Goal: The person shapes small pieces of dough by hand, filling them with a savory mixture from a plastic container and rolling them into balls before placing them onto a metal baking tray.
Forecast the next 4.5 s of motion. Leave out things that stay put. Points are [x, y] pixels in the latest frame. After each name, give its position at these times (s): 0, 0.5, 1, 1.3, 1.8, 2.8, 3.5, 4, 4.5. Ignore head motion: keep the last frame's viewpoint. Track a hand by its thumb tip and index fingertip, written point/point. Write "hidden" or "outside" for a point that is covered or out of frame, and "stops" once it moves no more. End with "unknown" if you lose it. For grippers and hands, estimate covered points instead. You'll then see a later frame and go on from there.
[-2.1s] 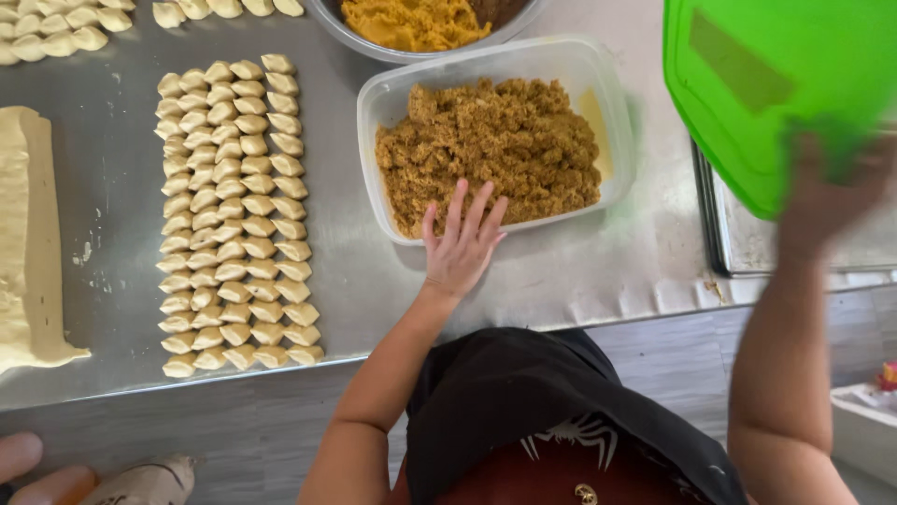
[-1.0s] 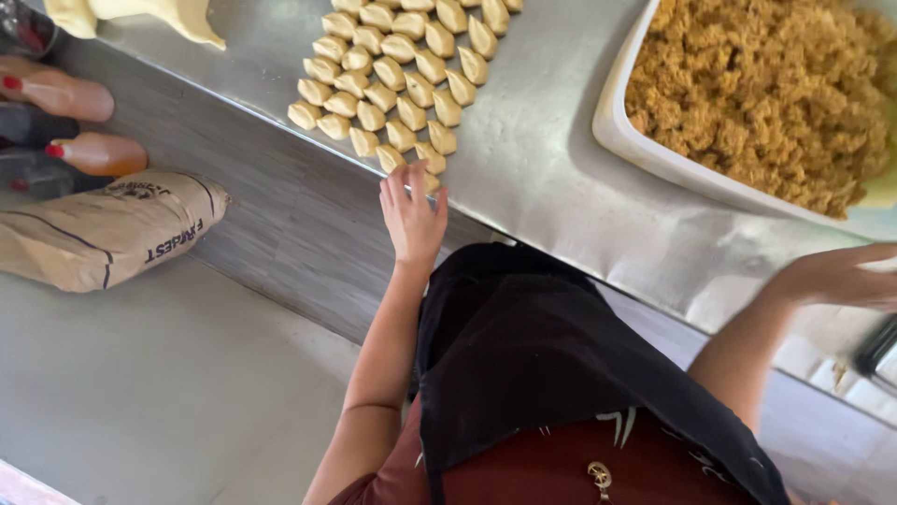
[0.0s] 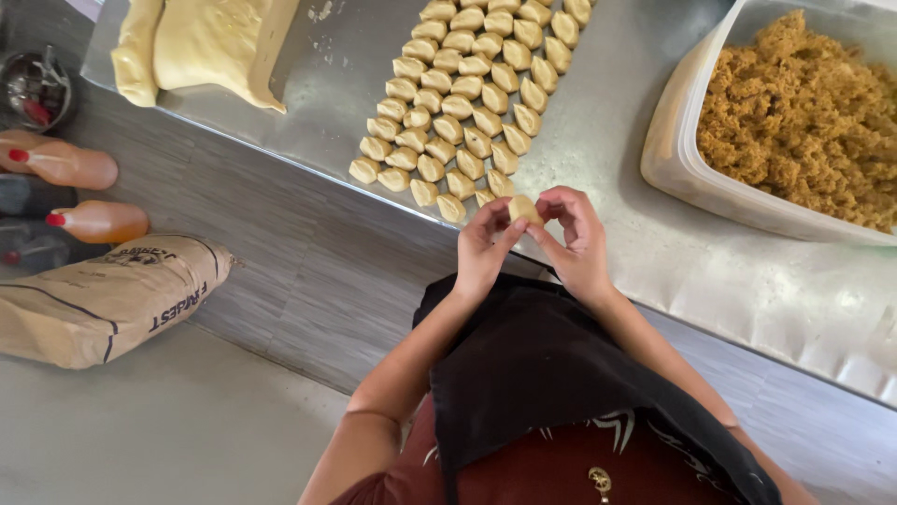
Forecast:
small dough piece: [524, 212] [559, 213] [666, 130] [707, 88] [713, 71] [715, 78] [737, 119] stops
left hand: [523, 219]/[515, 198] [542, 204]/[535, 191] [662, 120]/[655, 115] [705, 81]/[696, 65] [705, 75]/[697, 57] [707, 86]/[705, 66] [739, 113]/[739, 98] stops
right hand: [529, 227]/[546, 196] [573, 222]/[576, 207] [692, 172]/[692, 122] [674, 170]/[675, 139] [735, 80]/[769, 16] [730, 172]/[743, 100] [745, 142]/[747, 118] [821, 108]/[821, 86] [872, 117]/[871, 106]

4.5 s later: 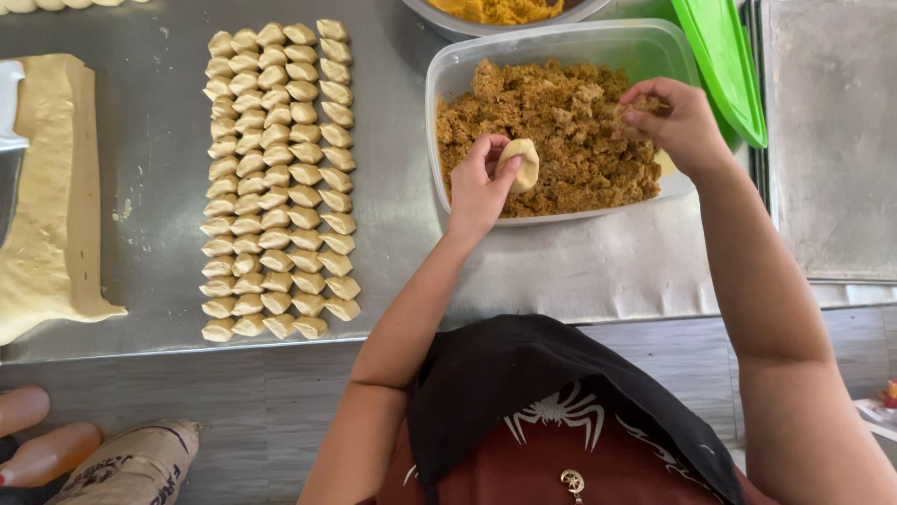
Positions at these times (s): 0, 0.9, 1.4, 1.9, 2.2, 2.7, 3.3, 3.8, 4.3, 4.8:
small dough piece: [519, 164] [527, 150] [525, 154] [540, 154] [558, 154] [550, 151] [550, 144] [544, 145] stops
left hand: [518, 156]/[510, 147] [525, 157]/[518, 135] [524, 160]/[516, 138] [537, 164]/[524, 122] [556, 158]/[555, 121] [542, 141]/[550, 114] [546, 138]/[548, 118] [541, 139]/[544, 121] [530, 139]/[530, 121] [533, 147]/[531, 121]
right hand: [629, 117]/[626, 107] [606, 139]/[602, 122] [602, 159]/[616, 121] [627, 137]/[622, 122] [640, 132]/[628, 110] [561, 153]/[548, 121] [571, 139]/[565, 115] [575, 142]/[570, 120] [595, 164]/[602, 139] [602, 151]/[606, 131]

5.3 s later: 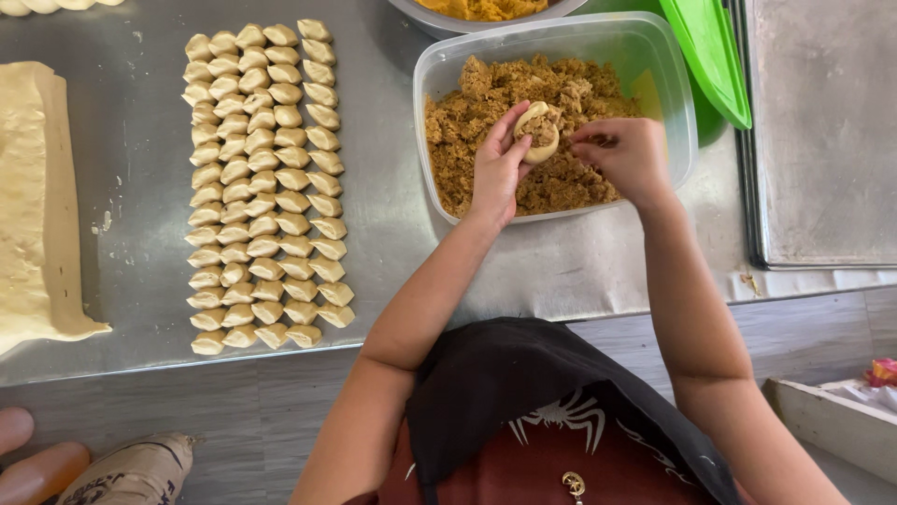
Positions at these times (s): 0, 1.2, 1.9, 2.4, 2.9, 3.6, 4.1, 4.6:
small dough piece: [537, 132] [563, 140] [521, 132] [517, 135] [518, 139] [527, 146] [537, 159] [545, 173]
left hand: [527, 136]/[528, 105] [549, 137]/[556, 111] [510, 124]/[514, 105] [512, 127]/[512, 104] [507, 127]/[515, 111] [518, 141]/[526, 116] [535, 163]/[541, 128] [541, 174]/[553, 161]
right hand: [573, 151]/[571, 137] [592, 126]/[576, 110] [565, 199]/[566, 177] [570, 207]/[558, 191] [584, 168]/[576, 155] [550, 148]/[550, 131] [551, 159]/[546, 136] [555, 168]/[561, 166]

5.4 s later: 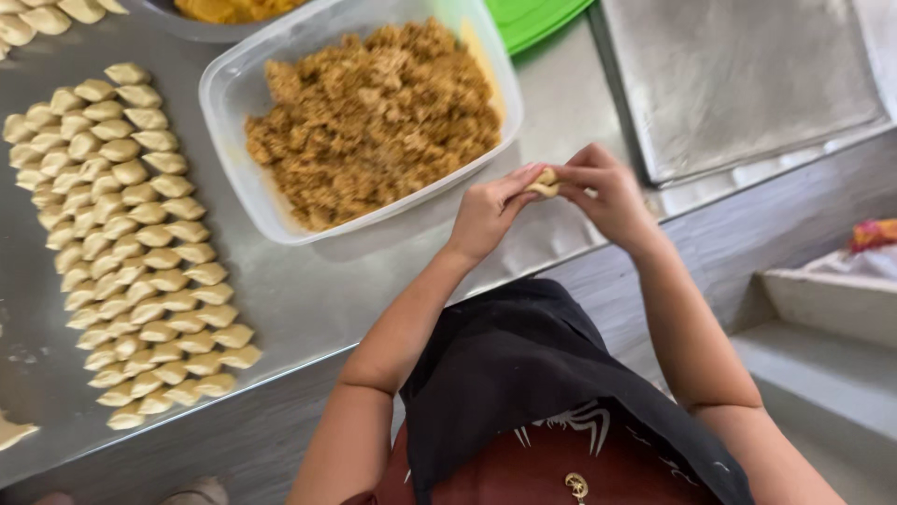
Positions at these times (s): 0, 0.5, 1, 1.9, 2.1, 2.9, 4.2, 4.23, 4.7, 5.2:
small dough piece: [544, 182] [538, 174] [542, 181] [552, 176] [555, 171] outside hidden hidden hidden hidden
small dough piece: [240, 356] [240, 356] [240, 356] [240, 356] [240, 356] [240, 356] [240, 356] [240, 356] [270, 342] [263, 305]
left hand: [534, 197]/[539, 163] [542, 178]/[530, 151] [540, 199]/[535, 165] [552, 180]/[543, 177] [539, 180]/[531, 157] [552, 176]/[554, 165] [255, 348]/[215, 366] [256, 344]/[220, 362] [270, 362]/[253, 351] [259, 311]/[246, 304]
right hand: [562, 188]/[553, 165] [557, 192]/[541, 163] [552, 187]/[546, 176] [563, 176]/[556, 175] [576, 181]/[565, 156] outside [380, 311]/[368, 320] [369, 319]/[357, 327] [261, 359]/[245, 348] [248, 321]/[232, 302]

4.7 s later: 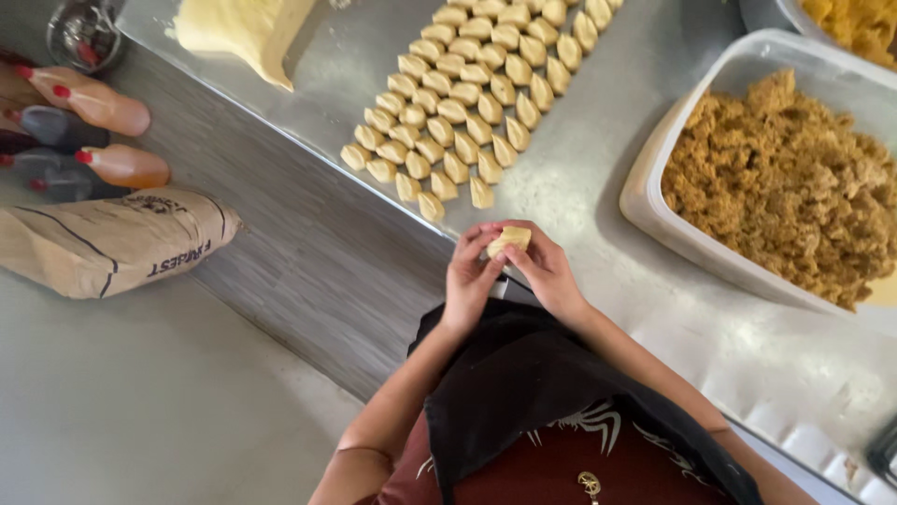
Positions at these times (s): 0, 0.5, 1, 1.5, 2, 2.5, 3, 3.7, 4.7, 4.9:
small dough piece: [509, 241] [580, 226] [651, 162] [679, 135] [672, 133] [671, 136] [677, 139] [682, 167] [676, 175] [675, 169]
left hand: [502, 255]/[499, 235] [576, 227]/[575, 213] [654, 147]/[647, 146] [691, 117]/[679, 111] [687, 114]/[674, 109] [685, 116]/[672, 112] [689, 119]/[678, 114] [693, 164]/[674, 156] [688, 174]/[666, 170] [690, 154]/[674, 145]
right hand: [511, 249]/[503, 229] [592, 233]/[586, 206] [728, 192]/[730, 168] [674, 112]/[721, 62] [650, 112]/[655, 77] [652, 114]/[658, 101] [659, 111]/[662, 112] [660, 112]/[654, 95] [678, 114]/[666, 102] [700, 118]/[698, 111]

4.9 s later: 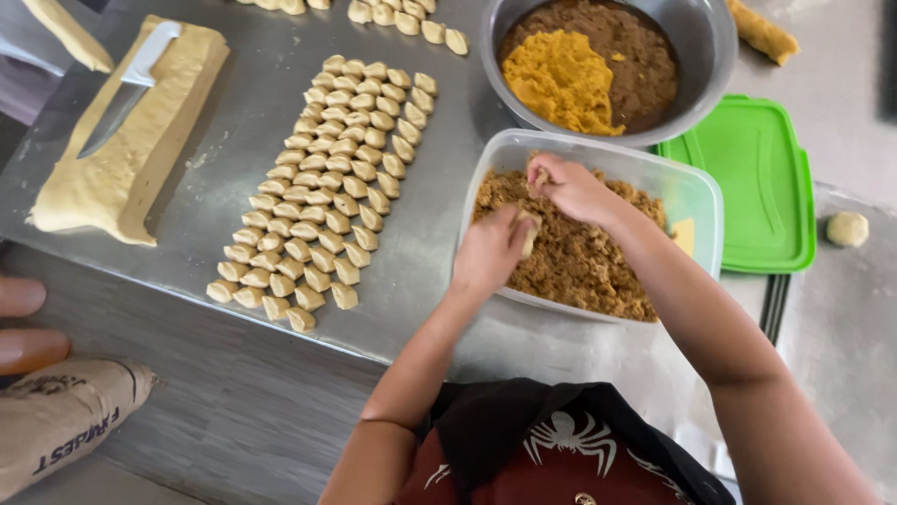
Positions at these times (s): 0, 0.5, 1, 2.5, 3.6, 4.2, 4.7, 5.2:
small dough piece: [527, 233] [558, 204] [550, 225] [569, 226] [538, 195] [545, 202] [552, 209] [550, 200]
left hand: [528, 221]/[517, 216] [557, 202]/[551, 185] [542, 209]/[555, 198] [562, 228]/[569, 207] [518, 182]/[527, 173] [527, 188]/[534, 179] [537, 196]/[544, 185] [534, 191]/[542, 175]
right hand: [537, 189]/[533, 183] [630, 187]/[602, 178] [558, 220]/[543, 187] [580, 227]/[585, 215] [518, 275]/[528, 235] [522, 281]/[533, 256] [530, 278]/[535, 263] [593, 211]/[584, 190]

